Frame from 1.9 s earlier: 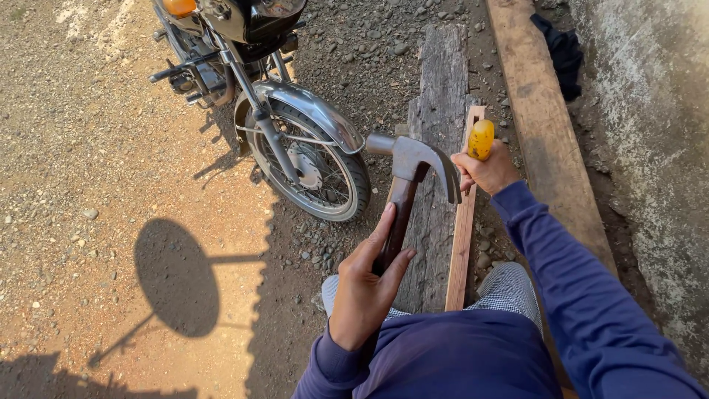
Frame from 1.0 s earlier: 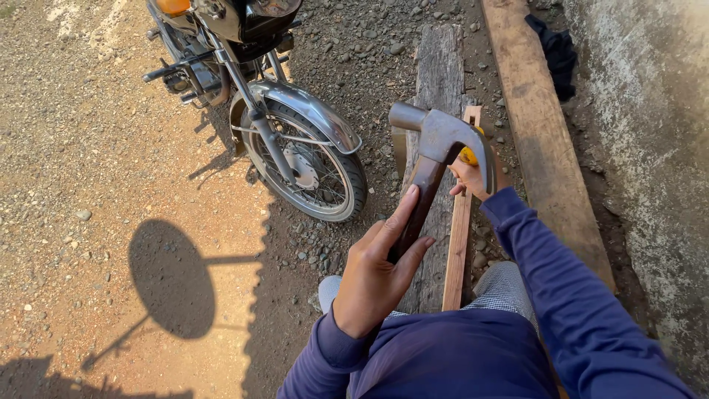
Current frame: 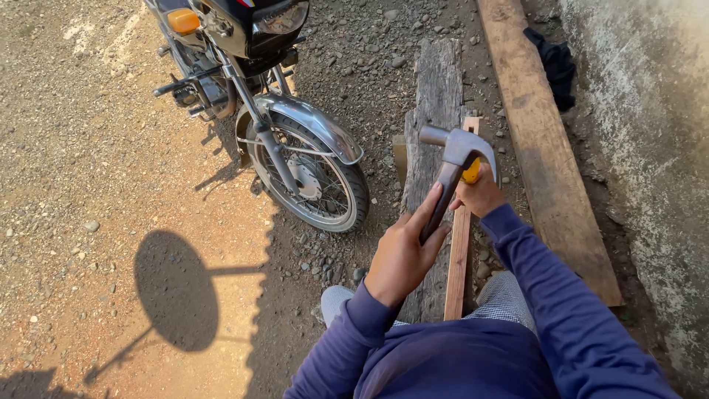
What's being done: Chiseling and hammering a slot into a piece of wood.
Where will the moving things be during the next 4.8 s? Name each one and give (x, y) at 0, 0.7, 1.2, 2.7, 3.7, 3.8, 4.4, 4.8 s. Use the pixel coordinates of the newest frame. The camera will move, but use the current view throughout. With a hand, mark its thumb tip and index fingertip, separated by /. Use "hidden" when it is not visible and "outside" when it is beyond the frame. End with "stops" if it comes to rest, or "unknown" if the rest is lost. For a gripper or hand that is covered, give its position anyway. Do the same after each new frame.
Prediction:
claw hammer with dark wooden handle: (450, 174) (385, 188) (387, 195) (423, 164) (475, 174) (470, 177) (465, 174) (478, 155)
yellow-handled chisel: (471, 174) (444, 277) (529, 173) (479, 169) (481, 182) (482, 183) (483, 178) (479, 178)
left hand: (447, 232)/(436, 184) (397, 248)/(374, 204) (398, 257)/(374, 212) (424, 244)/(400, 181) (453, 233)/(461, 185) (454, 240)/(455, 184) (448, 231)/(451, 179) (456, 222)/(457, 173)
right hand: (448, 180)/(443, 179) (429, 260)/(441, 262) (500, 167)/(507, 175) (451, 173)/(457, 179) (453, 178)/(457, 180) (456, 175)/(456, 178) (463, 176)/(460, 179) (454, 181)/(452, 183)

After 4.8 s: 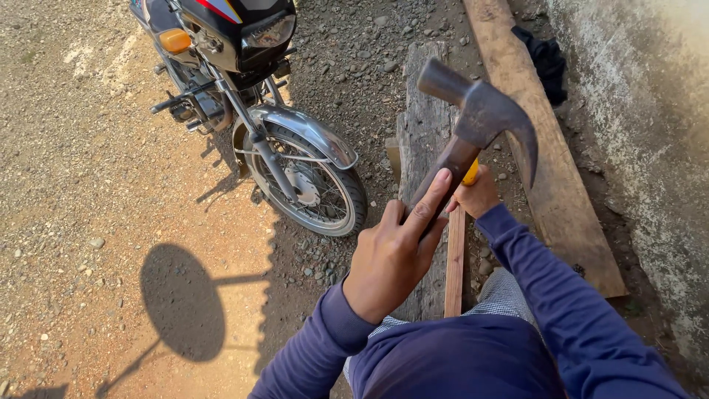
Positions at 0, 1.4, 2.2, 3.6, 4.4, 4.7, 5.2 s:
claw hammer with dark wooden handle: (460, 155) (384, 184) (379, 195) (381, 198) (387, 200) (390, 202) (393, 201)
yellow-handled chisel: (471, 176) (452, 272) (502, 165) (500, 155) (480, 151) stops
left hand: (442, 221)/(438, 174) (395, 249)/(370, 200) (393, 259)/(367, 211) (394, 265)/(368, 215) (398, 269)/(373, 219) (400, 271)/(378, 220) (404, 270)/(379, 217)
right hand: (446, 180)/(445, 182) (436, 256)/(445, 256) (474, 163)/(482, 171) (471, 155)/(480, 164) (454, 157)/(462, 166) stops

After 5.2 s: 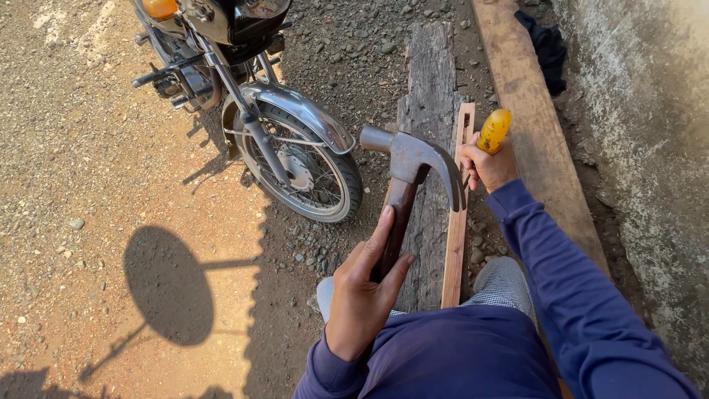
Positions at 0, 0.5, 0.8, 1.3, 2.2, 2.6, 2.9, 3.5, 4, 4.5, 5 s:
claw hammer with dark wooden handle: (402, 191) (407, 190) (408, 190) (410, 191) (416, 194) (416, 194) (415, 196) (423, 193) (471, 132) (502, 134) (484, 160)
yellow-handled chisel: (489, 143) (489, 143) (493, 145) (525, 148) (536, 142) (554, 152) (563, 159) (527, 141) (506, 139) hidden hidden
left hand: (412, 262)/(388, 207) (415, 262)/(393, 208) (414, 262)/(393, 207) (415, 262)/(395, 207) (422, 264)/(403, 208) (421, 262)/(402, 206) (421, 263)/(400, 208) (426, 261)/(409, 207) (456, 218)/(445, 152) (474, 210)/(487, 146) (461, 217)/(472, 161)
right hand: (462, 146)/(469, 156) (461, 146)/(470, 159) (464, 147)/(473, 156) (493, 147)/(504, 158) (505, 148)/(516, 156) (524, 151)/(533, 162) (538, 156)/(543, 167) (495, 145)/(507, 152) (478, 143)/(481, 152) (469, 147)/(468, 157) (465, 148)/(466, 158)

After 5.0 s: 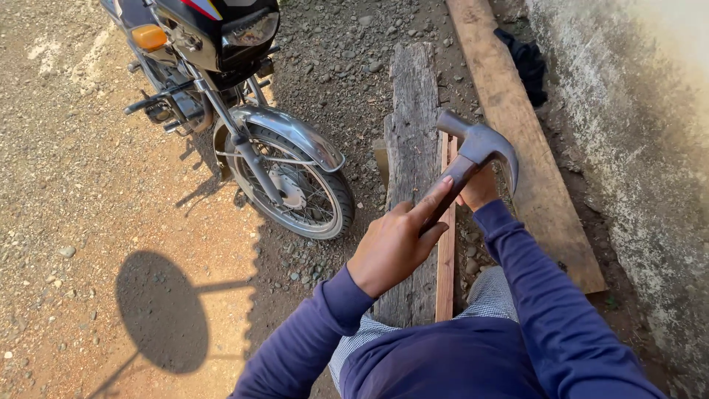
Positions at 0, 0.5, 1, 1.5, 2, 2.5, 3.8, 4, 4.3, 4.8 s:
claw hammer with dark wooden handle: (462, 170) (457, 160) (457, 143) (392, 172) (363, 194) (386, 237) (389, 248) (383, 200) (422, 110) (436, 138)
yellow-handled chisel: hidden hidden (470, 157) (459, 223) (483, 199) (506, 161) (465, 150) (460, 151) (452, 154) (450, 161)
left hand: (443, 225)/(451, 171) (437, 226)/(448, 175) (442, 207)/(437, 157) (405, 239)/(384, 187) (378, 258)/(351, 212) (392, 295)/(372, 249) (396, 305)/(380, 261) (392, 268)/(370, 216) (423, 205)/(393, 142) (433, 227)/(421, 162)
right hand: (448, 156)/(450, 166) (444, 156)/(449, 162) (443, 166)/(445, 173) (435, 210)/(446, 215) (458, 178)/(466, 184) (478, 159)/(487, 167) (441, 156)/(447, 166) (437, 158)/(443, 167) (430, 163)/(438, 174) (432, 172)/(439, 181)

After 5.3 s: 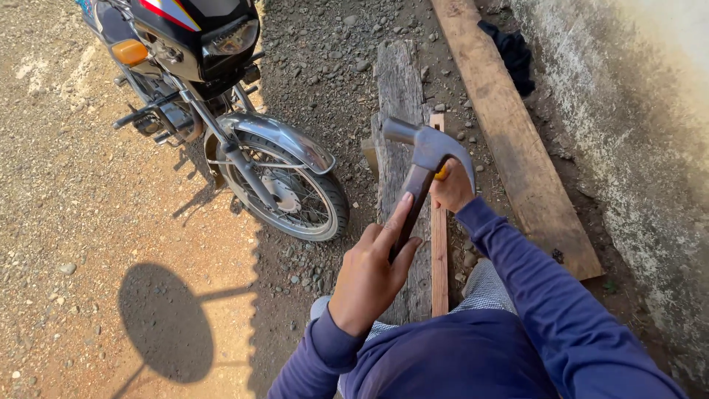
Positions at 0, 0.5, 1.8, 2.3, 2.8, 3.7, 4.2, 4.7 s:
claw hammer with dark wooden handle: (419, 181) (410, 199) (356, 227) (365, 208) (447, 185) (439, 196) (446, 234) (420, 311)
yellow-handled chisel: (442, 173) (441, 185) (478, 169) (453, 165) (444, 163) (437, 171) (449, 200) (439, 257)
left hand: (418, 251)/(408, 200) (416, 254)/(403, 205) (372, 291)/(346, 247) (380, 279)/(353, 231) (439, 251)/(436, 202) (440, 258)/(430, 209) (444, 294)/(438, 248) (418, 363)/(400, 319)
right hand: (423, 185)/(426, 194) (428, 188)/(429, 190) (452, 170)/(459, 176) (429, 172)/(435, 177) (427, 181)/(435, 179) (427, 186)/(434, 181) (426, 195)/(434, 197) (420, 247)/(430, 250)

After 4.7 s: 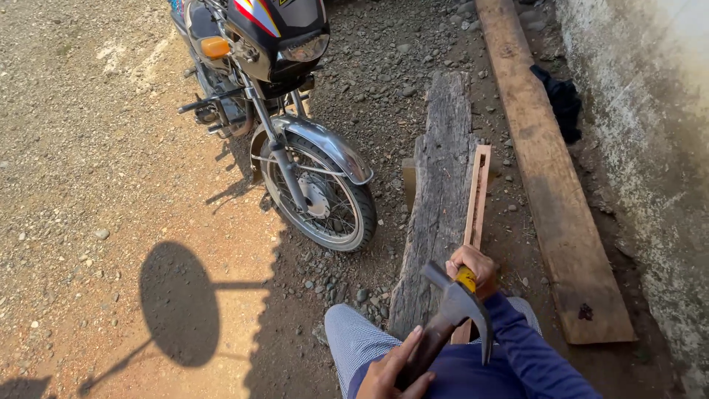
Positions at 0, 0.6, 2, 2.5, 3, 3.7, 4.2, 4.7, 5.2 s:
claw hammer with dark wooden handle: (441, 327) (390, 314) (412, 325) (411, 243) (485, 219) (484, 190) (476, 217) (486, 209) (431, 201)
yellow-handled chisel: (465, 278) (565, 211) (521, 200) (499, 204) (497, 203) (495, 201) (492, 219) (496, 214) (471, 286)
left hand: (430, 379)/(420, 331) (389, 357)/(369, 320) (408, 365)/(398, 325) (409, 298)/(392, 254) (458, 274)/(463, 221) (461, 262)/(461, 202) (461, 268)/(460, 215) (464, 272)/(467, 219) (433, 268)/(418, 214)
right hand: (447, 265)/(457, 269) (538, 196)/(541, 204) (492, 194)/(499, 207) (472, 203)/(478, 212) (467, 208)/(471, 213) (471, 206)/(470, 210) (470, 215)/(467, 215) (462, 213)/(464, 220) (450, 264)/(462, 269)

